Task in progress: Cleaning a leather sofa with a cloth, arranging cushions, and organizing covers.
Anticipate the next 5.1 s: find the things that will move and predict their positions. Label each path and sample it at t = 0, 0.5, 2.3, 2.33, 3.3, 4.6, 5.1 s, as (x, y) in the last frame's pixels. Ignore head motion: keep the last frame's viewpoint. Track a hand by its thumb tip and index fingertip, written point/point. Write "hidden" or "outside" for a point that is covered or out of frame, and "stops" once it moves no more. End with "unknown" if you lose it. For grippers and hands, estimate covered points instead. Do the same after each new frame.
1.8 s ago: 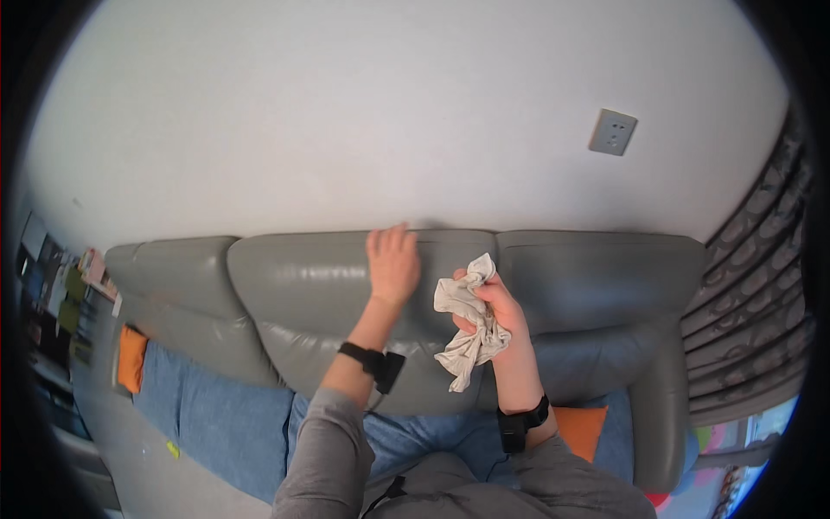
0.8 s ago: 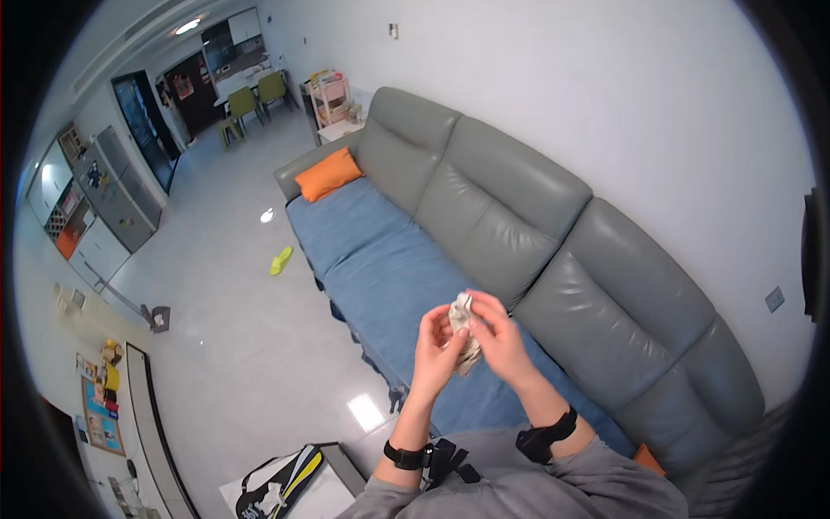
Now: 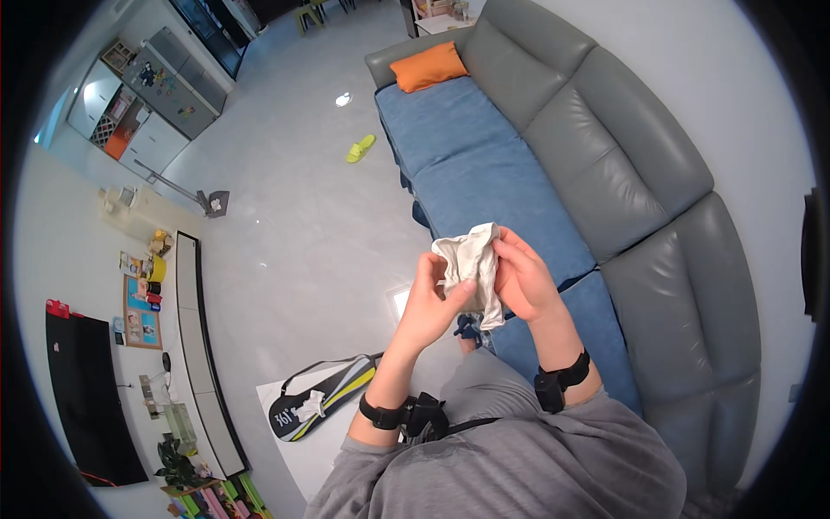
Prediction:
white cleaning cloth: (472, 270) (345, 187) (364, 16) (365, 17) outside outside outside
left hand: (464, 278)/(452, 260) (294, 194)/(296, 193) (341, 10)/(340, 13) (345, 8)/(345, 11) outside outside outside
right hand: (500, 240)/(483, 231) (407, 139)/(398, 139) (378, 29)/(378, 27) (378, 32)/(378, 30) outside outside outside

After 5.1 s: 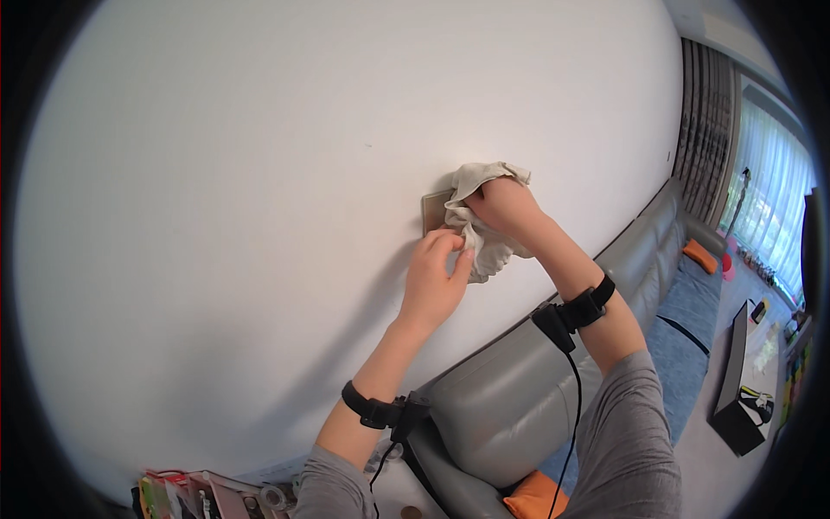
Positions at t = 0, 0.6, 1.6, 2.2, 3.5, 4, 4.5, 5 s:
white cleaning cloth: (477, 218) (515, 239) (454, 239) (493, 403) hidden (743, 454) (774, 393) (771, 373)
left hand: (469, 253)/(462, 249) (481, 266)/(475, 262) (447, 274)/(444, 274) (453, 378)/(483, 388) (676, 514)/(685, 509) (736, 441)/(734, 439) (767, 418)/(773, 396) (769, 372)/(764, 375)
right hand: (465, 192)/(472, 194) (525, 190)/(524, 194) (437, 237)/(440, 238) (540, 390)/(528, 379) unknown

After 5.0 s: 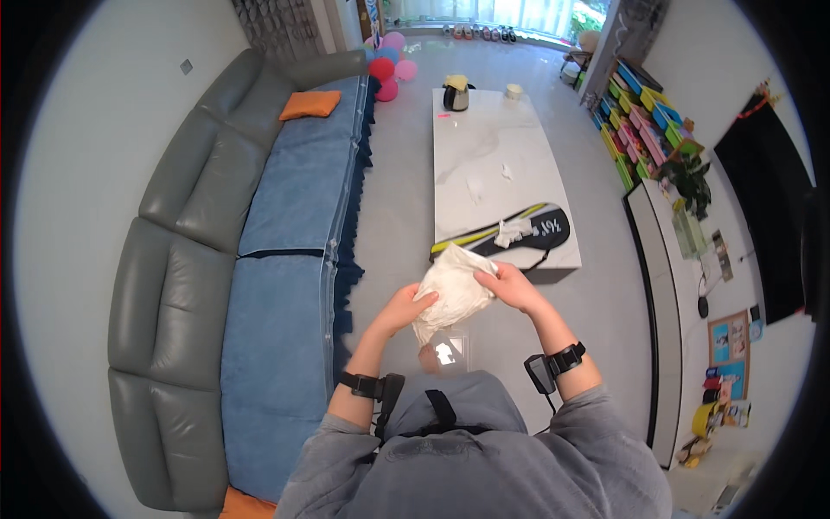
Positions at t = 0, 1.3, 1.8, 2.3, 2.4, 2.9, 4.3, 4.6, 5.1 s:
white cleaning cloth: (453, 288) hidden hidden hidden hidden hidden (465, 214) stops
orange cushion: (246, 506) (246, 506) (246, 506) (246, 506) (246, 506) (258, 514) (273, 436) (338, 407) (437, 273)
left hand: (439, 296)/(438, 293) (373, 469)/(375, 464) (351, 507)/(355, 503) outside outside outside (253, 476)/(252, 462) (287, 437)/(293, 426) (327, 341)/(331, 340)
right hand: (477, 275)/(470, 273) (316, 296)/(316, 298) (280, 378)/(282, 378) (254, 407)/(258, 408) (251, 413)/(256, 414) (274, 443)/(279, 442) (284, 446)/(293, 454) (350, 422)/(354, 414) (453, 294)/(455, 288)

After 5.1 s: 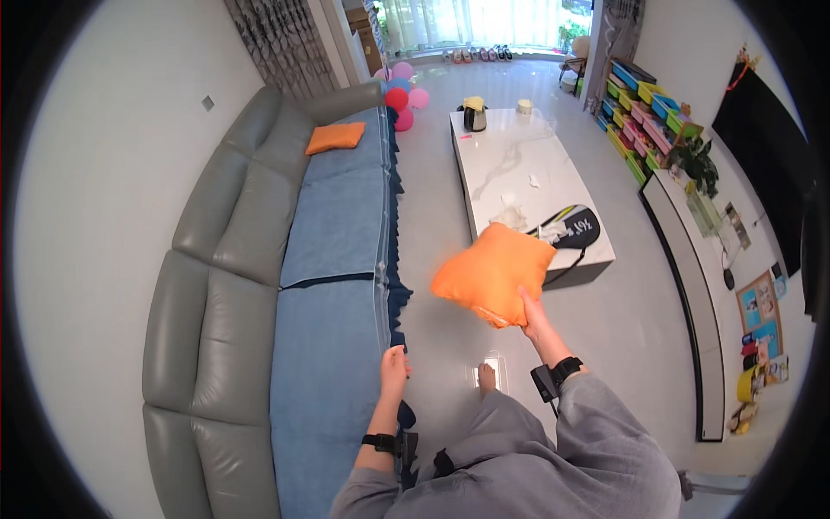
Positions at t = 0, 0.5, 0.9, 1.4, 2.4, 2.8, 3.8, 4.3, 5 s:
orange cushion: (494, 274) (537, 222) (537, 237) (536, 260) stops
orange cushion: (335, 136) (335, 136) (335, 136) (335, 136) (336, 137) (357, 129) (520, 180) (341, 122) (341, 122)
left hand: (400, 349)/(403, 348) (384, 247)/(392, 252) (362, 183)/(369, 192) (360, 163)/(366, 168) (347, 158)/(351, 169) (352, 145)/(359, 155) (461, 160)/(460, 166) (372, 168)/(373, 173) (331, 144)/(331, 149)
right hand: (518, 286)/(517, 282) (530, 231)/(537, 236) (528, 222)/(529, 230) (475, 153)/(485, 158) (364, 143)/(369, 144) (376, 130)/(377, 135) (493, 209)/(496, 220) (459, 145)/(462, 150) (335, 113)/(335, 115)

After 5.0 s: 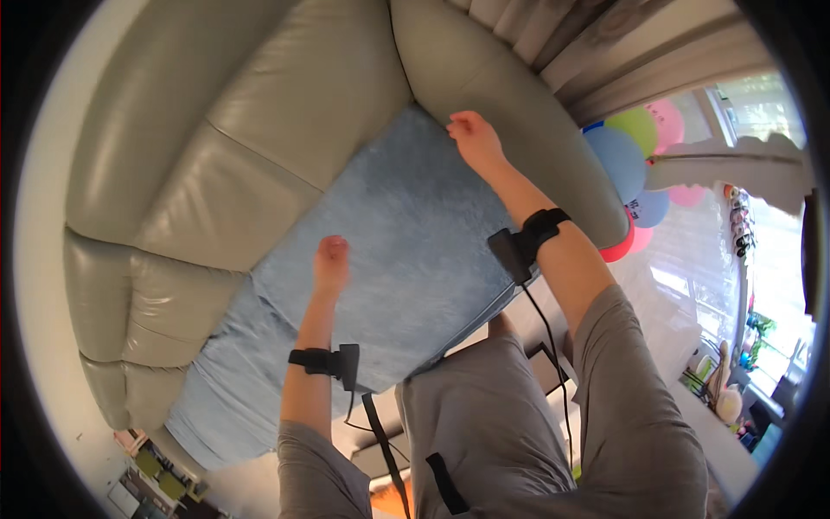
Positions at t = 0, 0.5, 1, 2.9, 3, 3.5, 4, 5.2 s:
blue sofa seat cover: (389, 259) (408, 256) (387, 279) (372, 287) (373, 288) (364, 288) (370, 288) (363, 278)
left hand: (344, 242)/(341, 241) (384, 203)/(331, 212) (390, 206)/(339, 216) (394, 200)/(345, 213) (392, 201)/(344, 215) (389, 195)/(343, 207) stops
right hand: (452, 127)/(451, 123) (405, 119)/(407, 108) (407, 115)/(409, 117) (401, 109)/(404, 102) (399, 110)/(402, 103) (386, 89)/(384, 77) (390, 88)/(389, 78) (397, 122)/(402, 110)

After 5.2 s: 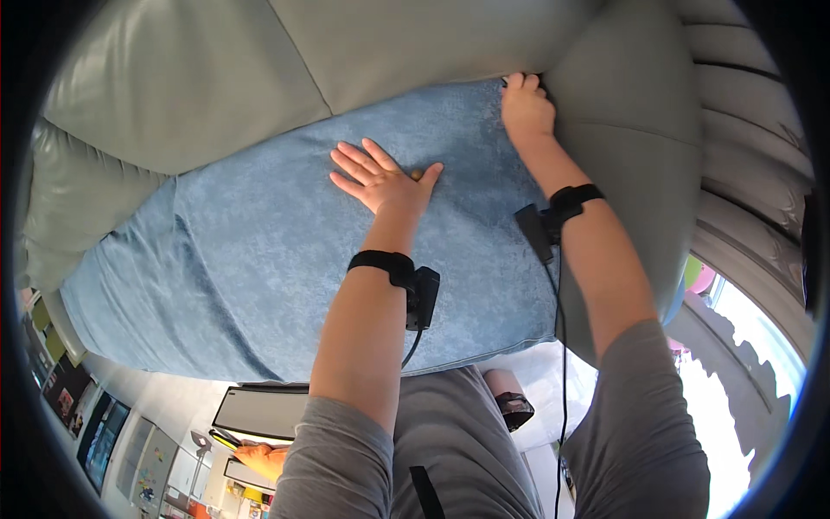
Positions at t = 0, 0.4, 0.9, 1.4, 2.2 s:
blue sofa seat cover: (331, 234) (331, 243) (318, 261) (298, 257) (262, 325)
left hand: (433, 164)/(364, 141) (436, 160)/(370, 131) (417, 208)/(423, 204) (389, 189)/(405, 189) (323, 336)/(339, 324)
right hand: (503, 91)/(519, 83) (520, 81)/(522, 76) (501, 150)/(509, 147) (463, 103)/(469, 89) (444, 281)/(442, 277)

